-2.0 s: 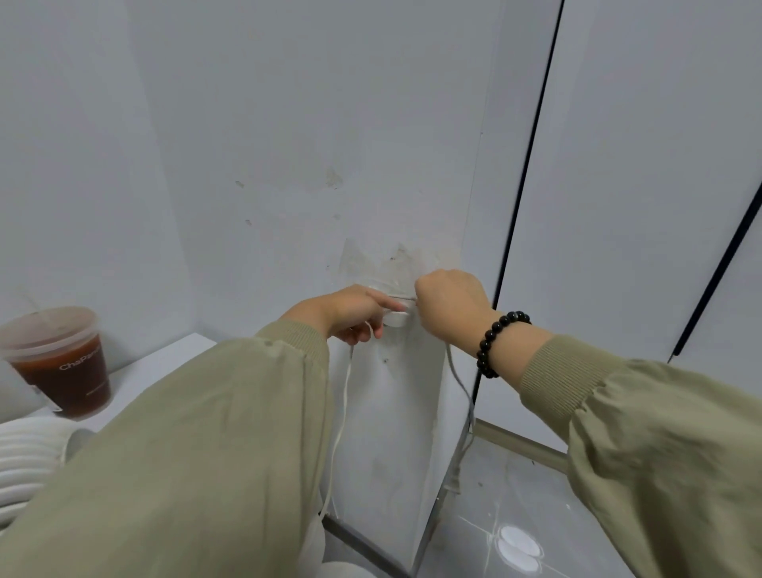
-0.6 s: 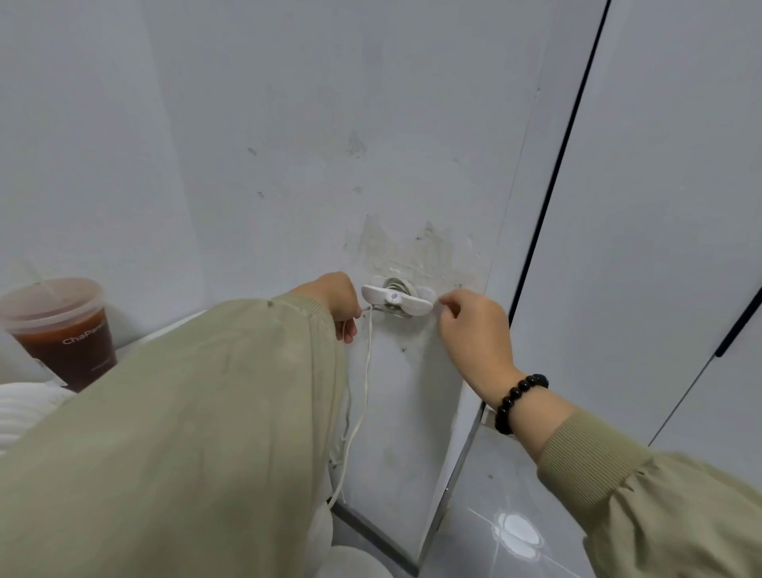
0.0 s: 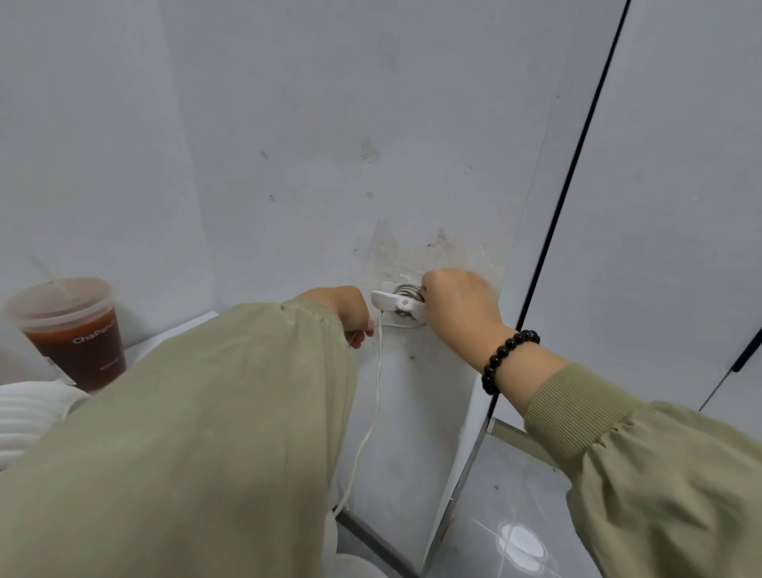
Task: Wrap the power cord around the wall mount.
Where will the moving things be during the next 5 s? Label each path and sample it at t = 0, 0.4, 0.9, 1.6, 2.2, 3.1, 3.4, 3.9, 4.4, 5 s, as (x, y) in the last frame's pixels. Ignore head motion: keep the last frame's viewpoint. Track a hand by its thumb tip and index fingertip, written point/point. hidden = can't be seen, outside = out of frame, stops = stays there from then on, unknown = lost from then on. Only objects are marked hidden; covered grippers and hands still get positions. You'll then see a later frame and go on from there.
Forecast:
white power cord with plug: (404, 297) (403, 295) (393, 290) (369, 269) (375, 297) (413, 296) (426, 304) (446, 316) (433, 316) (389, 329)
left hand: (369, 326)/(365, 340) (368, 304)/(362, 317) (373, 258)/(375, 274) (325, 268)/(331, 278) (373, 288)/(369, 303) (370, 295)/(397, 294) (390, 309)/(422, 298) (389, 332)/(441, 311) (394, 323)/(425, 314) (345, 344)/(358, 342)
right hand: (439, 295)/(441, 307) (439, 297)/(435, 304) (414, 290)/(428, 305) (390, 265)/(389, 281) (400, 269)/(396, 270) (463, 294)/(471, 306) (463, 311)/(470, 325) (463, 317)/(472, 339) (466, 358)/(463, 350) (410, 330)/(402, 329)

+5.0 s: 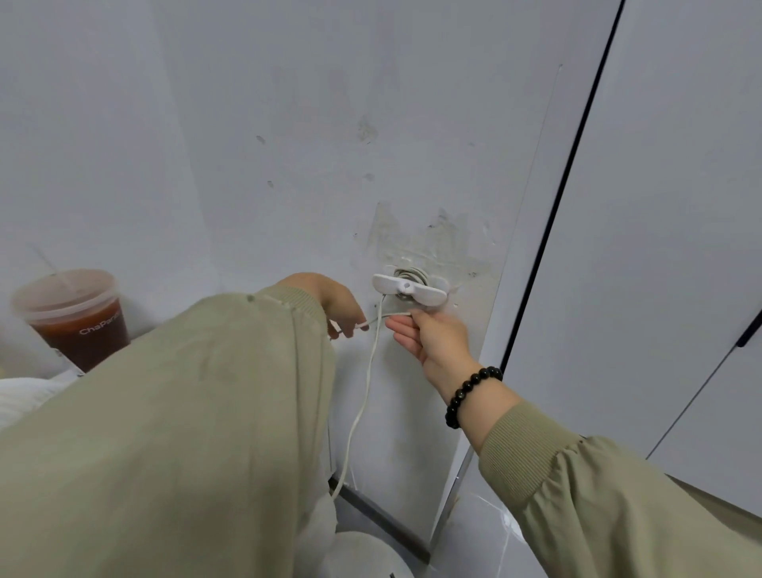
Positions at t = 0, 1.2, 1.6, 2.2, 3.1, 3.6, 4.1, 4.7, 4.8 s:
white power cord with plug: (393, 312) (384, 268) (378, 254) (382, 242) (406, 276) (410, 277) (410, 293) stops
left hand: (349, 328)/(361, 327) (364, 242)/(373, 239) (346, 226)/(359, 230) (359, 199)/(359, 203) (369, 266)/(374, 269) (385, 273)/(389, 274) (401, 278)/(392, 279) (408, 281)/(383, 281) (408, 280)/(381, 282)
right hand: (413, 312)/(405, 311) (389, 267)/(425, 276) (382, 249)/(417, 264) (387, 249)/(381, 257) (419, 251)/(418, 254) (432, 264)/(436, 276) (420, 311)/(411, 321) (404, 299)/(395, 322) (408, 299)/(395, 323)

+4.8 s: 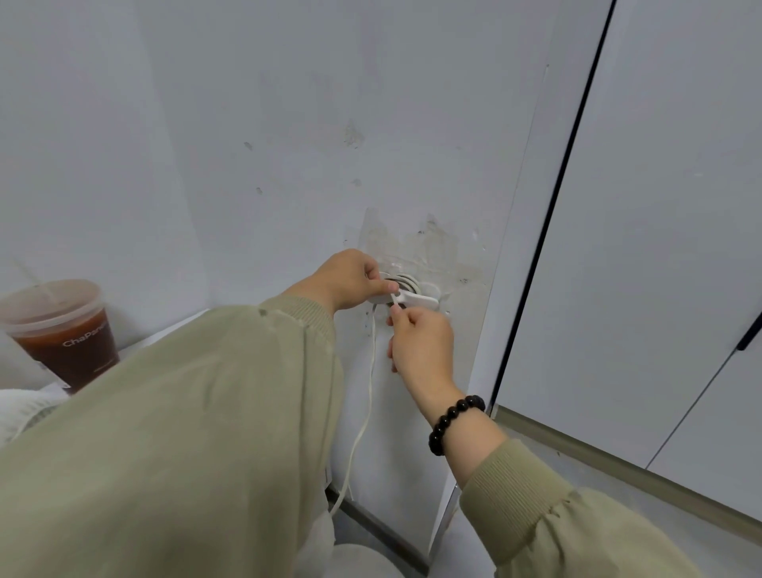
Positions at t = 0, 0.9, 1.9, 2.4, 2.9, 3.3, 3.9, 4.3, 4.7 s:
left hand: (399, 287)/(371, 290) (401, 292)/(374, 310) (389, 297)/(382, 296) (390, 298)/(383, 298) (394, 292)/(382, 305) (395, 291)/(379, 299) (395, 289)/(373, 302) (395, 290)/(373, 304) (396, 288)/(380, 301)
right hand: (398, 306)/(385, 331) (411, 275)/(412, 283) (401, 314)/(389, 336) (401, 316)/(387, 331) (399, 315)/(393, 331) (399, 313)/(387, 323) (394, 313)/(395, 334) (408, 328)/(397, 339) (416, 299)/(430, 306)

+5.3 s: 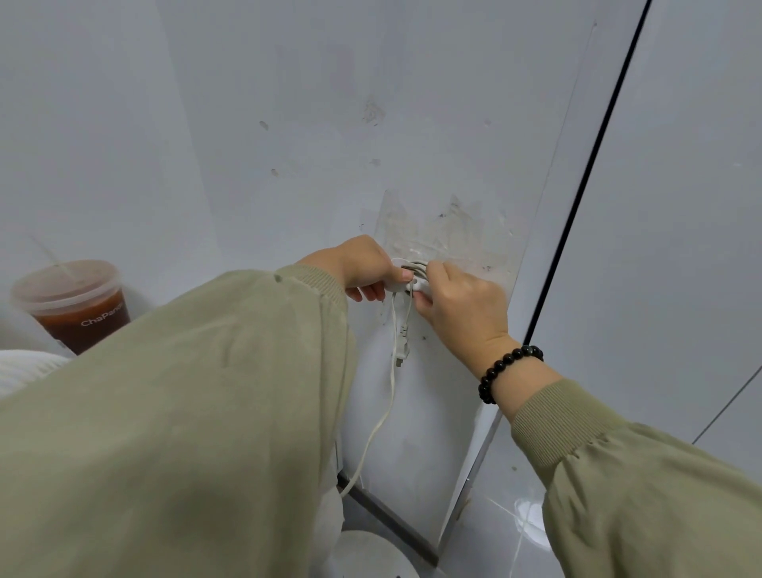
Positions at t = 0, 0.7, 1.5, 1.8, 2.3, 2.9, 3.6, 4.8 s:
white power cord with plug: (411, 286) (414, 279) (417, 282) (427, 297) (440, 299) (427, 288) (416, 274) (406, 287)
left hand: (413, 274)/(396, 288) (412, 275)/(397, 288) (409, 257)/(396, 261) (406, 273)/(445, 274) (411, 286)/(440, 293) (405, 281)/(440, 285) (372, 268)/(388, 274) (371, 268)/(390, 270)
right hand: (427, 284)/(442, 287) (424, 286)/(440, 292) (428, 307)/(439, 334) (457, 317)/(462, 303) (498, 327)/(481, 311) (506, 294)/(482, 285) (447, 250)/(455, 270) (410, 257)/(416, 267)

